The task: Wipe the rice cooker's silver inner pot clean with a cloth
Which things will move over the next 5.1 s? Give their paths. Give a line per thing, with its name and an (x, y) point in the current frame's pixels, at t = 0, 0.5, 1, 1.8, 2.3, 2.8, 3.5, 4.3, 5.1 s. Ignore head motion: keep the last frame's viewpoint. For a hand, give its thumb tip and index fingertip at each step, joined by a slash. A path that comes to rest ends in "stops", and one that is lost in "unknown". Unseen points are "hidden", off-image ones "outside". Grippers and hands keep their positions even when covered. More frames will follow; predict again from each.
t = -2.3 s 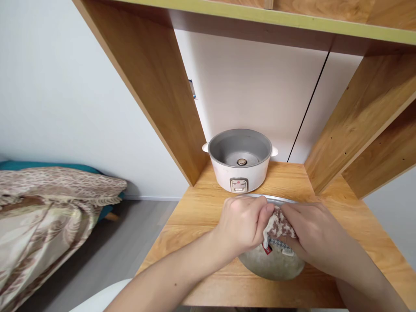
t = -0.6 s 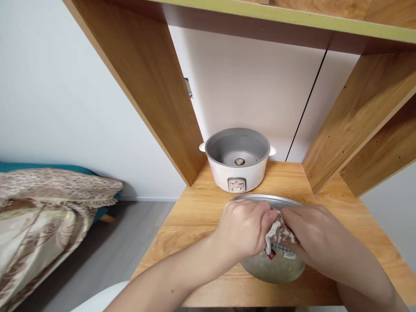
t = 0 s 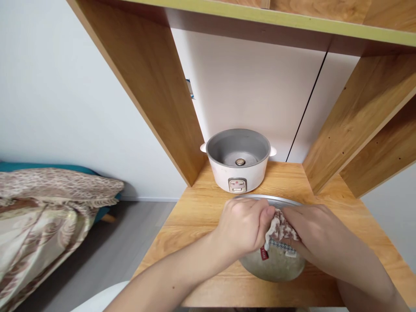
brown and white patterned cloth: (280, 232) (276, 236) (285, 233) (282, 243) (284, 228) (280, 232) (278, 232) (279, 230) (283, 232)
left hand: (270, 206)/(262, 226) (269, 208)/(264, 230) (271, 207)/(265, 228) (278, 214)/(270, 229) (266, 203)/(259, 225) (269, 210)/(265, 227) (268, 206)/(261, 228) stops

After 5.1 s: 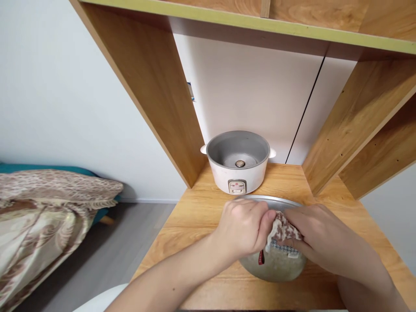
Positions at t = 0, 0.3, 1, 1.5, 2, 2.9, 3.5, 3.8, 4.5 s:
right hand: (278, 229)/(292, 239) (277, 230)/(290, 234) (281, 232)/(291, 235) (278, 226)/(286, 235) (274, 225)/(282, 232) (270, 228)/(286, 234) (274, 225)/(289, 234) (272, 229)/(284, 236) (274, 228)/(290, 236)

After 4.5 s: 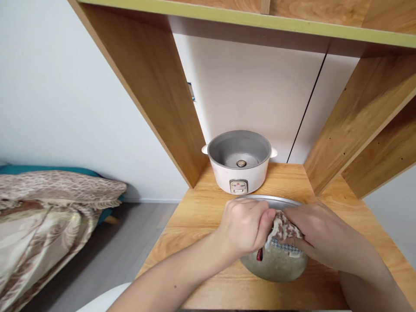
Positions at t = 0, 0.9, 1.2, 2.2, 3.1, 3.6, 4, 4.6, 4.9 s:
brown and white patterned cloth: (284, 232) (282, 232) (287, 228) (287, 230) (284, 227) (279, 229) (283, 223) (285, 218) (288, 216)
left hand: (270, 208)/(262, 229) (271, 206)/(263, 226) (268, 204)/(262, 224) (269, 205)/(263, 226) (269, 203)/(262, 223) (271, 204)/(262, 223) (268, 201)/(261, 220) (264, 197)/(259, 217) (262, 195)/(256, 216)
right hand: (276, 228)/(292, 236) (276, 227)/(292, 237) (278, 226)/(293, 234) (282, 229)/(291, 234) (278, 223)/(291, 231) (273, 223)/(284, 229) (273, 222)/(289, 228) (274, 224)/(292, 224) (275, 218)/(293, 223)

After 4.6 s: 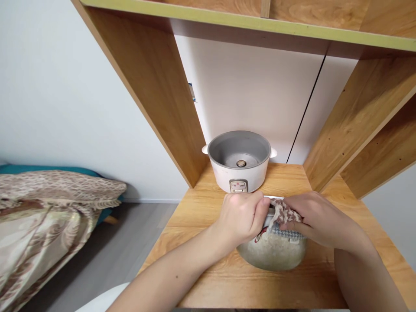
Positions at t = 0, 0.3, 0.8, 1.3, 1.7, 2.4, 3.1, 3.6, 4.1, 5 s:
brown and white patterned cloth: (285, 218) (287, 216) (283, 221) (279, 228) (284, 221) (288, 215) (287, 215) (279, 231) (287, 220) (281, 231)
left hand: (264, 197)/(258, 216) (262, 194)/(256, 215) (262, 198)/(257, 218) (269, 203)/(261, 224) (266, 197)/(258, 218) (261, 191)/(253, 213) (259, 190)/(252, 212) (271, 205)/(263, 225) (265, 196)/(257, 217) (272, 205)/(264, 223)
right hand: (274, 223)/(292, 223) (275, 217)/(292, 222) (274, 220)/(286, 224) (276, 222)/(285, 231) (273, 220)/(291, 226) (275, 216)/(284, 218) (275, 215)/(280, 215) (275, 226)/(281, 233) (275, 221)/(289, 224) (273, 226)/(287, 232)

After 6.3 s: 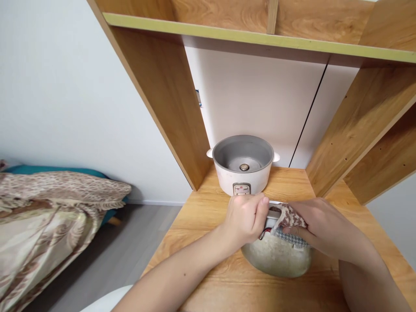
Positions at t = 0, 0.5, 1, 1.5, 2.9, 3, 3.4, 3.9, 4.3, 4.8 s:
brown and white patterned cloth: (291, 223) (291, 225) (286, 230) (287, 228) (286, 227) (286, 227) (286, 227) (287, 228) (287, 229) (283, 231)
left hand: (265, 197)/(260, 218) (269, 206)/(264, 223) (271, 208)/(266, 225) (270, 206)/(265, 223) (271, 206)/(266, 223) (271, 206)/(266, 222) (271, 206)/(265, 222) (271, 206)/(266, 222) (272, 206)/(266, 222) (273, 208)/(268, 225)
right hand: (279, 222)/(292, 226) (278, 224)/(296, 230) (276, 228)/(292, 234) (276, 228)/(293, 232) (275, 227)/(297, 231) (275, 227)/(298, 232) (276, 227)/(294, 231) (277, 228)/(293, 232) (278, 229)/(292, 231) (278, 227)/(284, 232)

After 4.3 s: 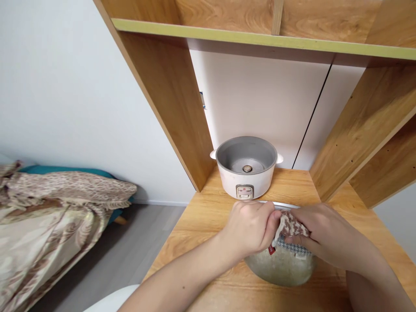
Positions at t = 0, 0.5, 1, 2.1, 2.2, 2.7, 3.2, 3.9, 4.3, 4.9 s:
brown and white patterned cloth: (291, 232) (287, 234) (292, 238) (292, 249) (292, 247) (294, 234) (287, 233) (288, 232) (287, 246) (286, 235)
left hand: (276, 209)/(270, 225) (278, 211)/(272, 228) (281, 216)/(273, 230) (287, 227)/(279, 235) (287, 226)/(278, 234) (277, 212)/(271, 226) (276, 213)/(271, 226) (277, 209)/(270, 226) (282, 221)/(273, 234) (273, 210)/(266, 231)
right hand: (282, 233)/(296, 235) (282, 230)/(288, 236) (287, 235)/(291, 241) (294, 235)/(294, 251) (294, 234)/(295, 249) (289, 233)/(294, 240) (284, 229)/(289, 237) (285, 230)/(295, 236) (288, 233)/(289, 244) (282, 231)/(292, 240)

